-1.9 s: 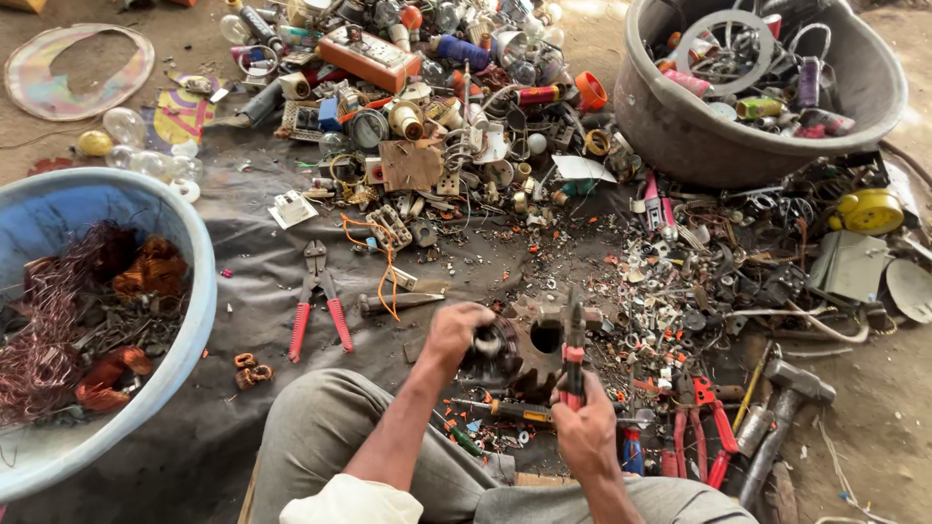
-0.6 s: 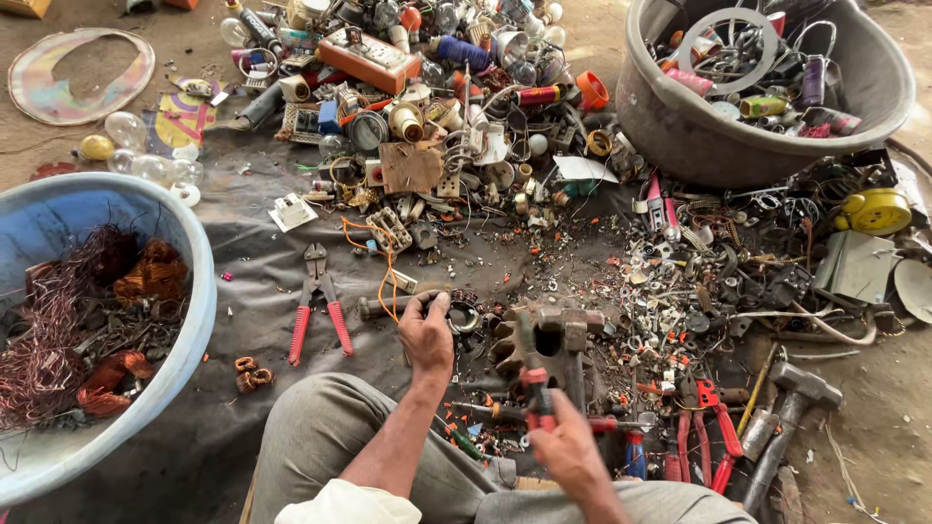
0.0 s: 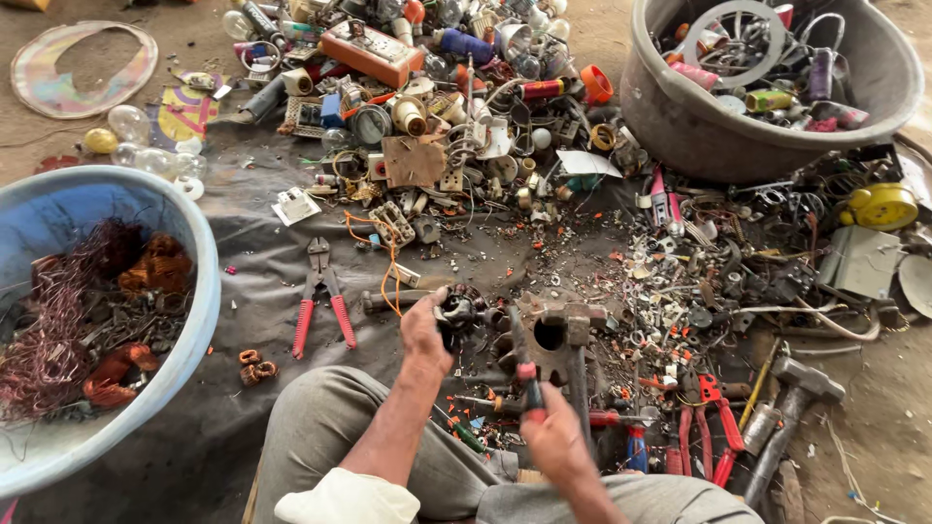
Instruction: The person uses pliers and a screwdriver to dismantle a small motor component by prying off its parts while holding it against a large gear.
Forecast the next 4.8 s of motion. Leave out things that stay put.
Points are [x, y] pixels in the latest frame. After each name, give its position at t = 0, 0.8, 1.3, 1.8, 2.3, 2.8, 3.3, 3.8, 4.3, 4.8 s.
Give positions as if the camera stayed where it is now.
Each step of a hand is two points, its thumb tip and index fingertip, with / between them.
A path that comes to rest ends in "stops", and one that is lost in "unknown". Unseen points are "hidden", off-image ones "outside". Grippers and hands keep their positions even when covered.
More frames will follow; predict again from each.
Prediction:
pliers with red and black handles: [527, 374] [553, 359] [573, 354] [614, 359] [620, 357] [576, 368] [528, 373] [524, 371] [503, 387] [511, 372]
left hand: [439, 292]/[448, 292] [456, 292]/[470, 293] [433, 286]/[452, 286] [446, 288]/[456, 296] [469, 295]/[456, 283] [447, 293]/[444, 294] [463, 292]/[462, 292] [465, 293]/[465, 288] [453, 291]/[443, 282] [439, 293]/[428, 280]
right hand: [524, 421]/[523, 409] [544, 409]/[547, 397] [547, 397]/[560, 382] [589, 393]/[601, 368] [597, 393]/[613, 351] [569, 422]/[571, 390] [536, 423]/[536, 412] [522, 428]/[513, 398] [515, 437]/[508, 417] [507, 421]/[509, 410]

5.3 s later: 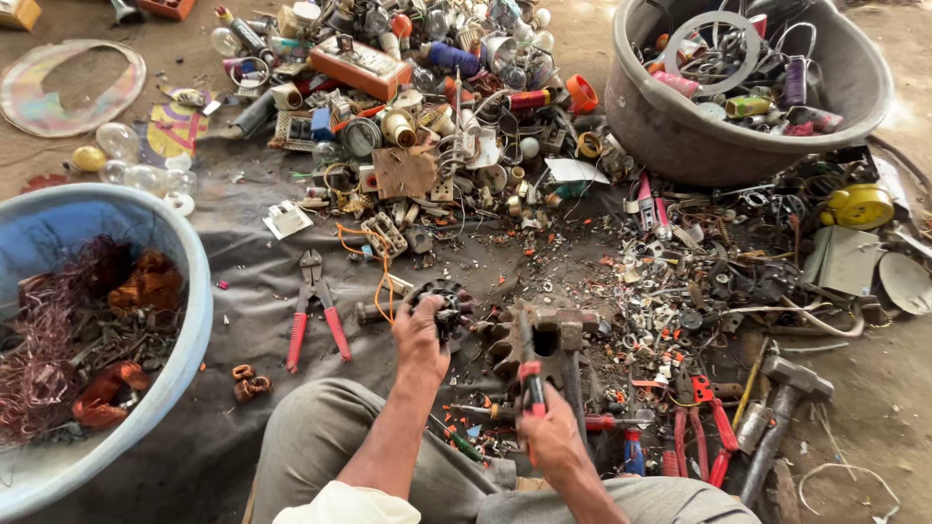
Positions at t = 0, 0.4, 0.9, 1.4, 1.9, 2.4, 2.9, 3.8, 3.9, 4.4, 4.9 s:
small round black motor stator: [443, 309] [412, 298] [410, 300] [442, 298] [451, 305] [461, 311] [461, 316] [440, 301] [446, 301] [415, 301] [440, 302]
pliers with red and black handles: [530, 373] [536, 425] [582, 393] [558, 404] [507, 387] [521, 385] [544, 371] [549, 380] [579, 365] [578, 377] [535, 392]
left hand: [438, 298]/[426, 286] [404, 291]/[387, 284] [414, 281]/[389, 282] [437, 284]/[422, 279] [457, 294]/[435, 282] [454, 295]/[442, 287] [457, 302]/[447, 300] [420, 284]/[419, 282] [436, 287]/[428, 282] [387, 282]/[398, 275] [431, 287]/[418, 287]
right hand: [522, 420]/[519, 405] [534, 484]/[523, 445] [567, 456]/[567, 412] [565, 469]/[549, 412] [511, 449]/[499, 413] [522, 442]/[512, 418] [534, 425]/[531, 384] [542, 434]/[541, 408] [561, 404]/[573, 362] [561, 420]/[567, 402] [540, 455]/[527, 400]

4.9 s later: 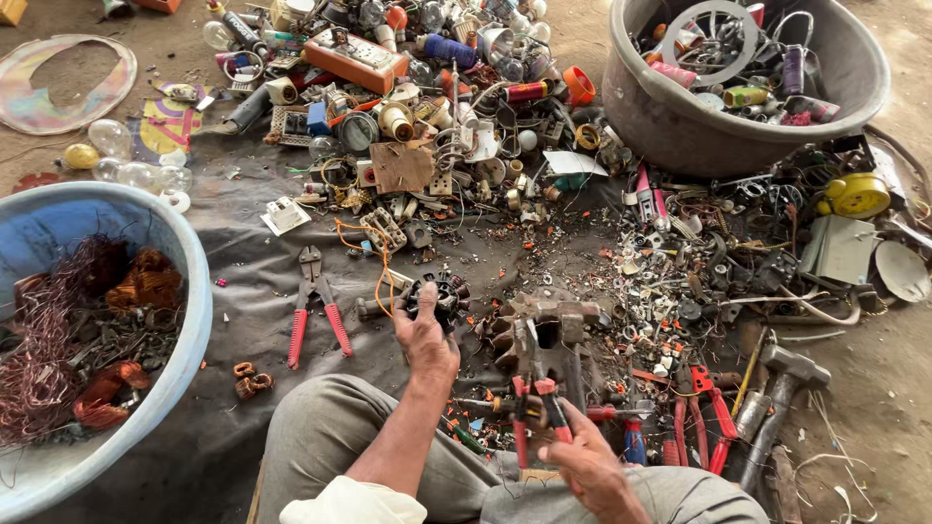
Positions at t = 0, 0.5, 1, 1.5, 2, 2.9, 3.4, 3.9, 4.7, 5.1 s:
pliers with red and black handles: [534, 389] [504, 418] [497, 374] [508, 383] [521, 396] [572, 357] [515, 389] [497, 380] [505, 399] [528, 376]
left hand: [428, 287]/[415, 287] [421, 285]/[410, 284] [435, 289]/[420, 285] [440, 288]/[423, 286] [432, 283]/[419, 281] [417, 283]/[406, 283] [422, 286]/[402, 282] [430, 295]/[423, 294] [433, 286]/[418, 287] [433, 282]/[436, 280]
right hand: [540, 452]/[526, 397] [540, 487]/[505, 430] [500, 434]/[489, 392] [506, 439]/[505, 426] [521, 454]/[511, 395] [558, 406]/[561, 359] [525, 449]/[512, 407] [502, 435]/[492, 412] [508, 455]/[498, 425] [521, 424]/[521, 380]

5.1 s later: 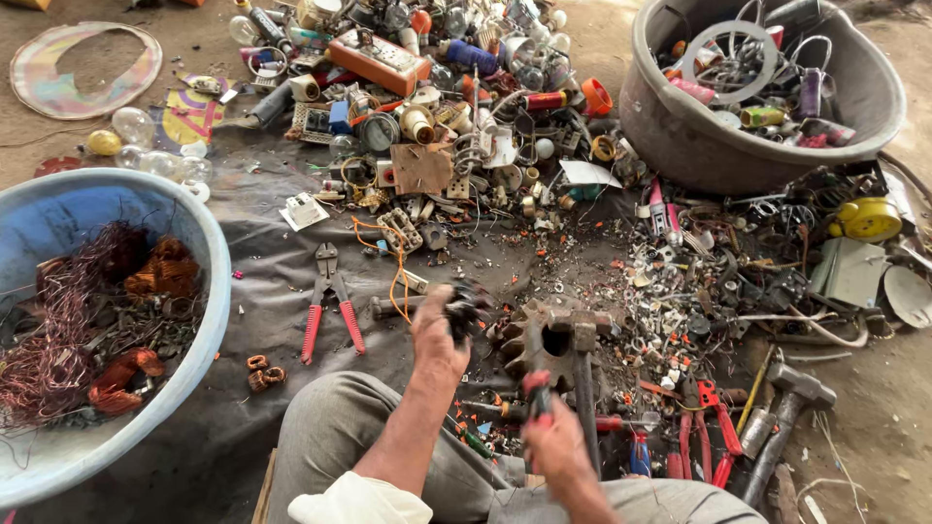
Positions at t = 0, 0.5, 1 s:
small round black motor stator: [462, 310] [441, 308] [447, 301]
pliers with red and black handles: [536, 383] [551, 372] [575, 377]
left hand: [448, 285]/[450, 284] [424, 284]/[433, 282] [439, 284]/[433, 279]
right hand: [528, 431]/[529, 387] [539, 419]/[539, 399] [559, 425]/[560, 408]

